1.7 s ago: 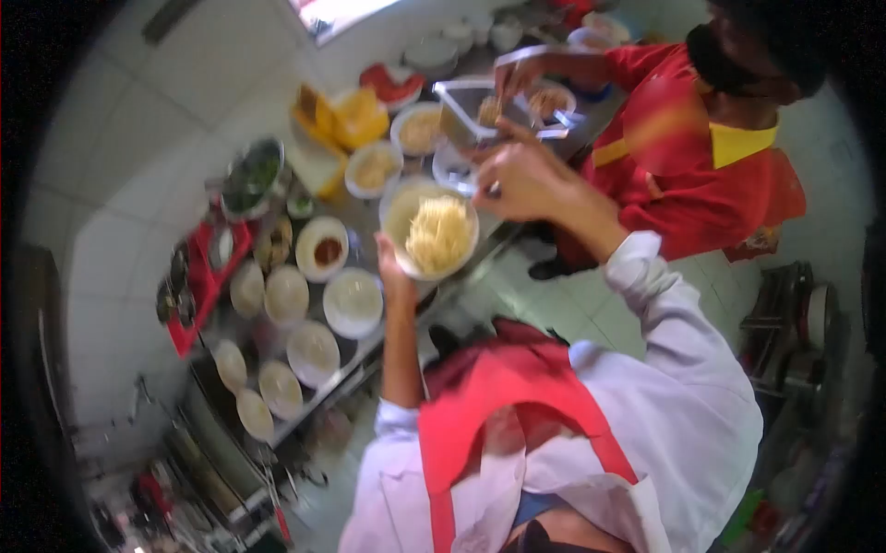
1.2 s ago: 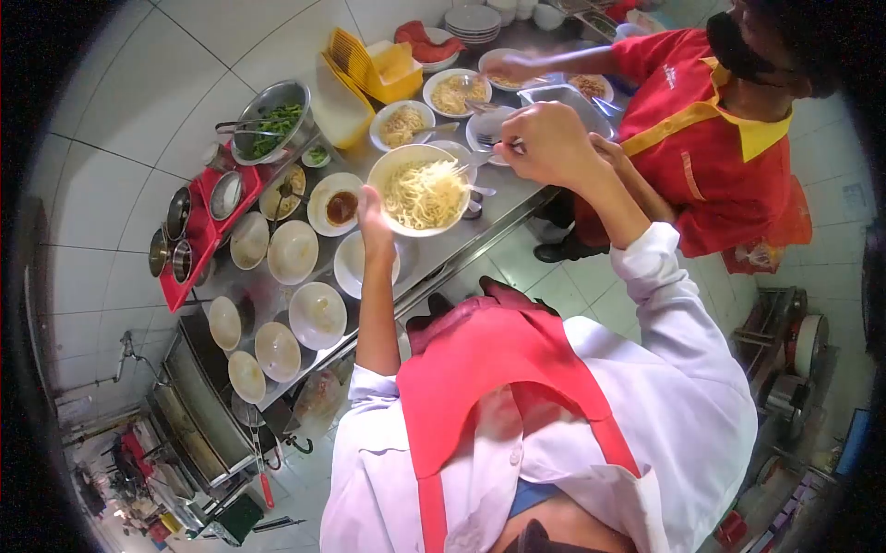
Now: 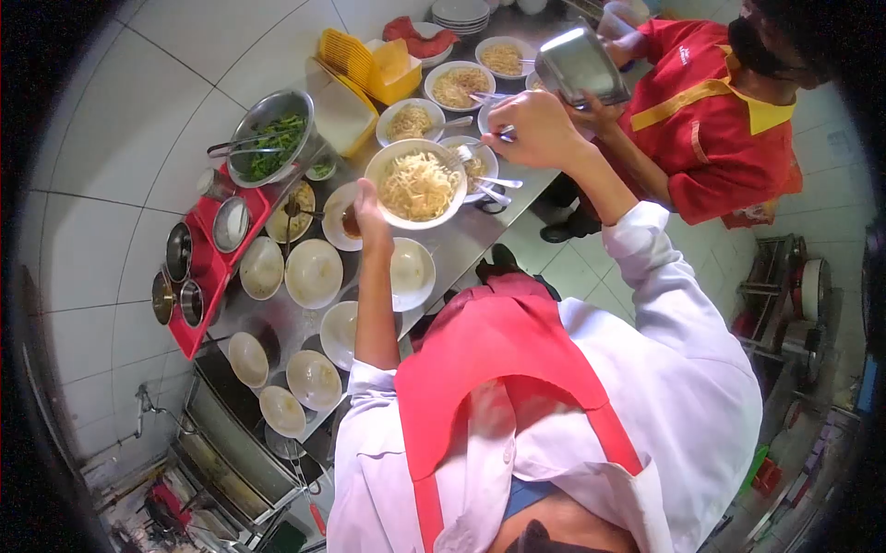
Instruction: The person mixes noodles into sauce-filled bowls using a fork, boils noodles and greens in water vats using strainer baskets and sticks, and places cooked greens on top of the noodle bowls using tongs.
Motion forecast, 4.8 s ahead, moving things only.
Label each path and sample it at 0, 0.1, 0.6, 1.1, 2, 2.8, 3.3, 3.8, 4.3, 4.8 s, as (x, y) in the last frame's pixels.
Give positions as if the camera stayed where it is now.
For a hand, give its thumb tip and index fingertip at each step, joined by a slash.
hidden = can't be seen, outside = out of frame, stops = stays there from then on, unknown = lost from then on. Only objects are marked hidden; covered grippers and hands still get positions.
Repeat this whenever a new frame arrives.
white mixing bowl: (414, 184) (436, 169) (445, 140) (442, 144) (455, 128) (451, 117) (451, 121) (470, 116) (471, 112) (475, 136)
metal fork: (478, 145) (463, 155) (481, 114) (484, 104) (493, 94) (485, 95) (492, 92) (499, 89) (516, 49) (531, 87)
portion of yellow noodles: (417, 187) (434, 174) (445, 151) (442, 152) (453, 132) (446, 130) (447, 133) (463, 128) (473, 104) (484, 136)
left hand: (359, 174)/(382, 169) (379, 155)/(398, 151) (385, 127)/(404, 123) (389, 130)/(412, 126) (398, 111)/(427, 110) (395, 104)/(415, 101) (401, 107)/(415, 97) (415, 99)/(432, 100) (422, 96)/(436, 98) (443, 110)/(440, 117)
right hand: (490, 136)/(502, 130) (465, 144)/(477, 139) (482, 108)/(489, 104) (497, 102)/(503, 99) (495, 87)/(504, 82) (496, 81)/(508, 73) (519, 84)/(522, 77) (511, 85)/(525, 82) (526, 39)/(539, 38) (537, 78)/(547, 78)

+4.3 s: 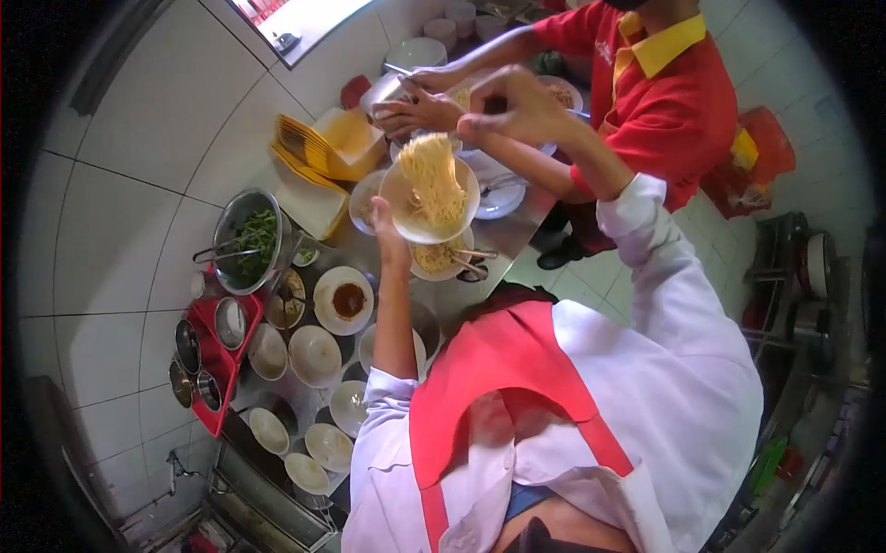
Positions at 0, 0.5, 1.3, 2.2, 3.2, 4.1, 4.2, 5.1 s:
white mixing bowl: (429, 196) (439, 219) (464, 180) (419, 165) (277, 413) (292, 404) stops
metal fork: (457, 135) (486, 161) (489, 161) (493, 178) (269, 392) hidden hidden hidden
portion of yellow noodles: (433, 180) (450, 212) (465, 205) (464, 206) (479, 196) stops
steel bowl of greens: (249, 242) (249, 242) (249, 242) (249, 242) (249, 242) (249, 242) (249, 242) (444, 276)
metal tongs: (226, 252) (226, 252) (226, 252) (226, 252) (226, 252) (226, 252) (226, 252) (426, 223)
left hand: (375, 192)/(394, 182) (401, 199)/(402, 199) (459, 163)/(440, 164) (401, 159)/(386, 159) (261, 427)/(264, 428) (244, 368)/(252, 367) (238, 318)/(250, 316) (412, 311)/(411, 313)
right hand: (465, 122)/(481, 113) (492, 150)/(504, 144) (509, 172)/(511, 169) (513, 170)/(515, 169) (271, 392)/(267, 388) (324, 393)/(319, 385) (356, 371)/(350, 365) (451, 248)/(429, 246)

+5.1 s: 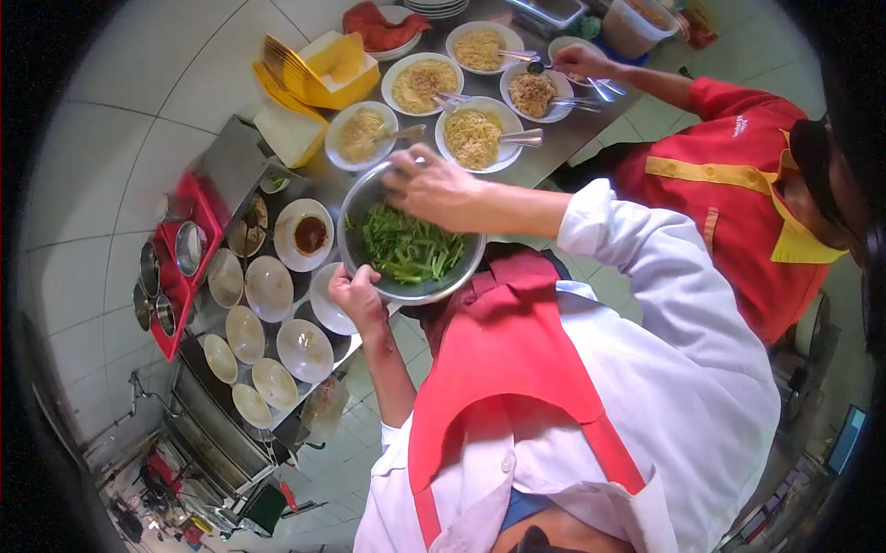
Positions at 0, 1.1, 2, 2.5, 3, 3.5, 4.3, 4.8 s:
steel bowl of greens: (411, 232) (400, 221) (362, 206) (361, 191) (384, 185) (360, 185) (382, 181) (373, 172)
metal tongs: (410, 166) (452, 189) (481, 133) (465, 157) (438, 178) (489, 134) (435, 145) (418, 137)
left hand: (368, 266)/(367, 268) (364, 259)/(364, 264) (331, 249)/(329, 253) (329, 233)/(327, 238) (350, 228)/(347, 237) (328, 227)/(326, 241) (343, 223)/(340, 227) (338, 210)/(333, 222)
right hand: (425, 203)/(401, 195) (474, 205)/(476, 195) (508, 128)/(510, 122) (491, 165)/(495, 157) (464, 182)/(473, 180) (529, 135)/(522, 128) (446, 147)/(447, 136) (453, 117)/(449, 117)

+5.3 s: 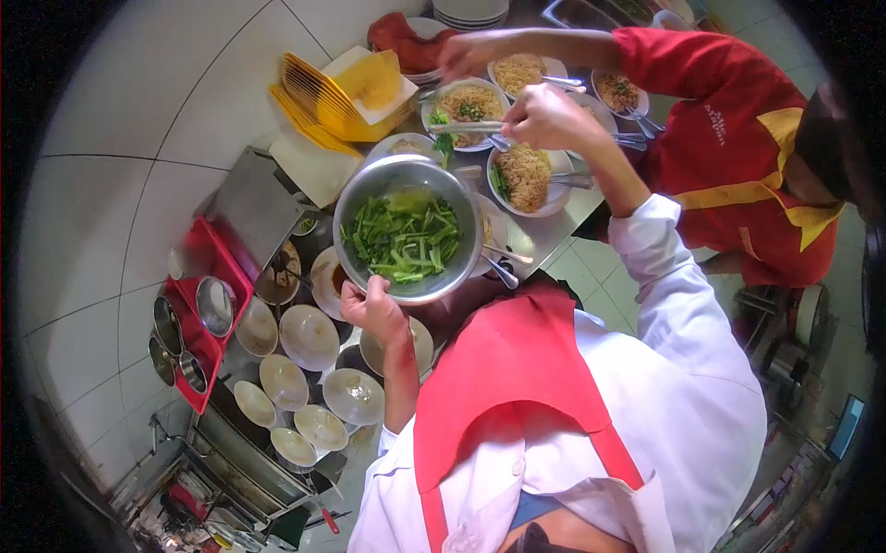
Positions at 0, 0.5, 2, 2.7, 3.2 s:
steel bowl of greens: (408, 229) (395, 233) (422, 234) (428, 211) (417, 208)
metal tongs: (471, 127) (476, 116) (498, 218) (503, 200) (547, 79)
left hand: (378, 276)/(374, 286) (367, 282)/(362, 289) (382, 282)/(382, 298) (387, 256)/(384, 274) (380, 261)/(377, 263)
right hand: (509, 127)/(512, 122) (488, 108)/(494, 104) (551, 211)/(535, 203) (555, 197)/(542, 185) (568, 96)/(568, 101)

